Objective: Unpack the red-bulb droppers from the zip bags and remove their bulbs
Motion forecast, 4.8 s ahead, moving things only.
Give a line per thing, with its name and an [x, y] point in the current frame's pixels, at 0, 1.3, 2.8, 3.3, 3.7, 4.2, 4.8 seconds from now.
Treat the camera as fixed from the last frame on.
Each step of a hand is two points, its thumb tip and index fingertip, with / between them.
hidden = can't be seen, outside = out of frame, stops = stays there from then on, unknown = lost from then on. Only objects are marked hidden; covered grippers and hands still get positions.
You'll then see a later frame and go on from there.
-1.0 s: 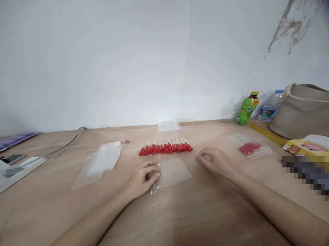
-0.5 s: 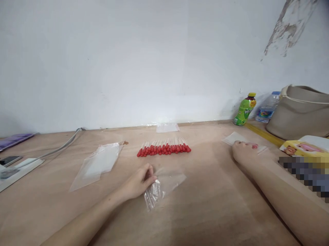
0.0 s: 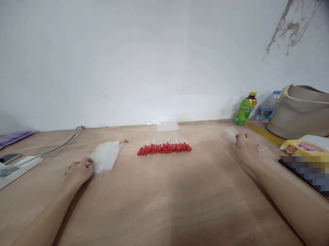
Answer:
clear zip bag: [241, 138] [162, 171] [163, 171] [164, 171] [165, 171] stops
right hand: [238, 141]/[236, 138] [180, 170]/[177, 170] [177, 169]/[177, 171] [178, 170]/[180, 173] [178, 171]/[177, 175] [180, 170]/[178, 175] [178, 165]/[176, 170]

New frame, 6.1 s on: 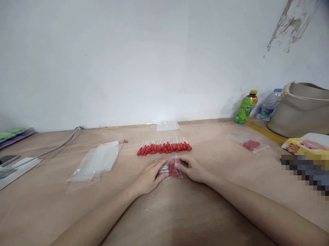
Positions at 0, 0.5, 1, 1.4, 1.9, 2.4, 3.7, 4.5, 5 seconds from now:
bunch of red-bulb droppers: [171, 165] [172, 164] [185, 162] [214, 134] [192, 144] [196, 145] [193, 145] stops
bunch of red-bulb droppers: hidden [172, 173] [172, 173] [172, 173] [172, 173] [172, 173] [173, 171] [182, 168] [186, 164]
left hand: [167, 174]/[168, 160] [167, 175]/[168, 159] [167, 174]/[168, 158] [167, 175]/[167, 159] [167, 177]/[168, 159] [167, 177]/[168, 160] [169, 173]/[173, 161] [168, 178]/[172, 164] [169, 182]/[159, 179]
right hand: [176, 165]/[174, 165] [178, 164]/[175, 166] [191, 157]/[188, 157] [216, 133]/[213, 133] [193, 147]/[190, 145] [198, 150]/[194, 146] [178, 178]/[177, 172] [185, 174]/[183, 168] [190, 164]/[189, 159]

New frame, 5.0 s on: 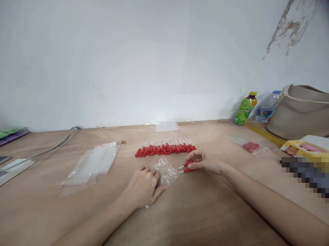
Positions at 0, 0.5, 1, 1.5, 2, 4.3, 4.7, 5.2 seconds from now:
clear zip bag: [163, 175] [161, 180] [160, 180] [160, 180] [160, 180] [90, 170] [82, 172] hidden
clear zip bag: [249, 146] [249, 146] [249, 146] [249, 146] [249, 146] [238, 130] [166, 170] [171, 176]
bunch of red-bulb droppers: [186, 167] [183, 167] [191, 159] [202, 134] [191, 145] [192, 147] hidden hidden
left hand: [168, 186]/[158, 182] [167, 189]/[175, 176] [167, 189]/[176, 173] [166, 189]/[176, 174] [167, 189]/[176, 174] [96, 155]/[89, 154] [151, 162]/[153, 159] [163, 183]/[171, 171]
right hand: [190, 167]/[188, 161] [186, 165]/[186, 161] [198, 157]/[195, 152] [205, 136]/[202, 133] [192, 148]/[186, 143] [238, 131]/[234, 129] [175, 177]/[168, 178] [188, 167]/[186, 169]

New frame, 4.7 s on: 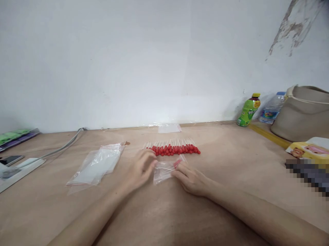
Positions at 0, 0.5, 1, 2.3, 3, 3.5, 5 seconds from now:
clear zip bag: [169, 169] [174, 176] [170, 177] [170, 176] [169, 175] [169, 175] [171, 171]
left hand: [154, 161]/[156, 159] [166, 183]/[174, 171] [171, 185]/[177, 167] [177, 172]/[184, 169] [179, 174]/[180, 175] [180, 173]/[179, 174] [167, 177]/[169, 162]
right hand: [177, 177]/[171, 178] [191, 168]/[189, 169] [181, 166]/[185, 171] [185, 175]/[185, 172] [186, 177]/[185, 180] [185, 173]/[185, 176] [181, 167]/[178, 171]

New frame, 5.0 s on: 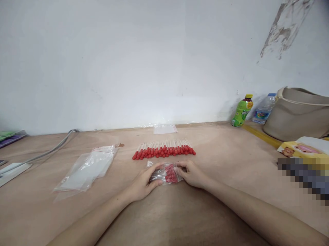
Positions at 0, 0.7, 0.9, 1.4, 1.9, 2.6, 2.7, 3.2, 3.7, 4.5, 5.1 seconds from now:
bunch of red-bulb droppers: hidden [168, 170] [169, 170] [178, 166] [181, 164] [198, 142] [196, 144] [193, 148] stops
right hand: [176, 169]/[174, 173] [173, 172]/[174, 169] [174, 172]/[174, 170] [181, 166]/[180, 168] [186, 161]/[183, 160] [200, 146]/[197, 142] [198, 148]/[195, 144] [194, 151]/[191, 148] [195, 152]/[193, 144] [181, 170]/[179, 168] [175, 181]/[176, 176]

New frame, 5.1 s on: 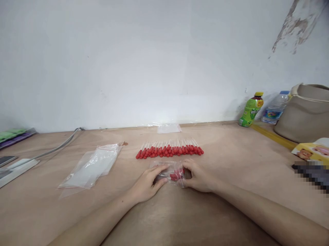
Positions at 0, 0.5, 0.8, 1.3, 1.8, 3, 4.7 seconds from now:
clear zip bag: [169, 174] [171, 173] [170, 173] [171, 174] [170, 174] [171, 175] [86, 171]
bunch of red-bulb droppers: [173, 176] [185, 169] [185, 168] [192, 168] [201, 130] [181, 147] hidden
left hand: [166, 179]/[170, 166] [166, 180]/[170, 167] [166, 182]/[170, 167] [165, 186]/[169, 171] [165, 186]/[168, 172] [165, 186]/[169, 172] [98, 163]/[99, 164]
right hand: [179, 182]/[180, 177] [187, 169]/[186, 165] [187, 164]/[187, 165] [196, 160]/[195, 164] [205, 130]/[202, 129] [173, 154]/[175, 149] [185, 164]/[184, 165]

